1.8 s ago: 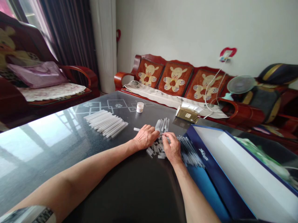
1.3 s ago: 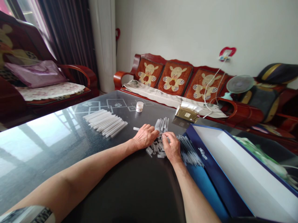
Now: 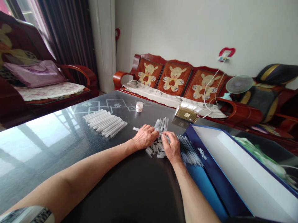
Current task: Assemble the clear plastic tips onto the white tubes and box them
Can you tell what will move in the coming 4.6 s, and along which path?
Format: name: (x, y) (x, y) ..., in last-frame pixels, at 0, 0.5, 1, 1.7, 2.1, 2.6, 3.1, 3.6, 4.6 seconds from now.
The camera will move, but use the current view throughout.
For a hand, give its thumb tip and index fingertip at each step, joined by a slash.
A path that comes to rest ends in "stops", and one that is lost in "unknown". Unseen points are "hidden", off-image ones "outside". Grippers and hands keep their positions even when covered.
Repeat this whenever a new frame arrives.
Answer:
white plastic pen tube: (147, 131) (144, 130) (146, 131) (142, 130) (139, 124) (149, 120) (158, 129) (159, 139) (156, 137)
left hand: (158, 136)/(156, 135) (156, 133)/(154, 133) (157, 135)/(158, 133) (158, 135)/(155, 134) (152, 127)/(156, 124) (150, 113)/(148, 111) (156, 124)/(156, 123) (163, 138)/(159, 142) (165, 141)/(162, 142)
right hand: (164, 135)/(162, 135) (164, 136)/(163, 136) (164, 135)/(163, 136) (160, 137)/(157, 133) (182, 139)/(179, 138) (181, 138)/(179, 135) (175, 135)/(173, 136) (173, 135)/(174, 134) (174, 135)/(173, 136)

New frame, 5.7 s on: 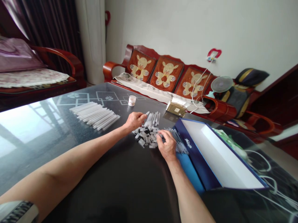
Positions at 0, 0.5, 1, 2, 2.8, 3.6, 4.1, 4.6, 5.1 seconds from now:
white plastic pen tube: (142, 117) (139, 117) (123, 112) hidden hidden hidden hidden hidden hidden
white plastic pen tube: hidden hidden hidden hidden (150, 111) (144, 125) stops
left hand: (147, 116)/(145, 122) (143, 116)/(142, 121) (132, 110)/(131, 112) (142, 113)/(141, 114) (147, 115)/(148, 114) (151, 131)/(152, 129) (154, 134)/(152, 131) stops
right hand: (158, 136)/(157, 132) (152, 140)/(151, 136) (154, 138)/(154, 133) (157, 136)/(156, 134) (163, 135)/(161, 131) (162, 134)/(159, 134) (161, 134)/(159, 134) (160, 134)/(159, 133) (161, 133)/(158, 132)

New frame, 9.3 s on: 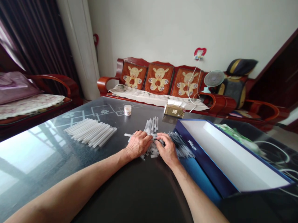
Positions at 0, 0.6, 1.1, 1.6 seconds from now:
white plastic pen tube: (139, 136) (140, 135) (137, 128) (134, 122)
thin pen refill: hidden hidden (160, 132) (165, 127)
left hand: (152, 141)/(151, 139) (153, 140)/(153, 137) (151, 131)/(150, 130) (146, 125)/(151, 123)
right hand: (158, 141)/(157, 140) (158, 140)/(156, 139) (164, 131)/(163, 129) (169, 131)/(166, 131)

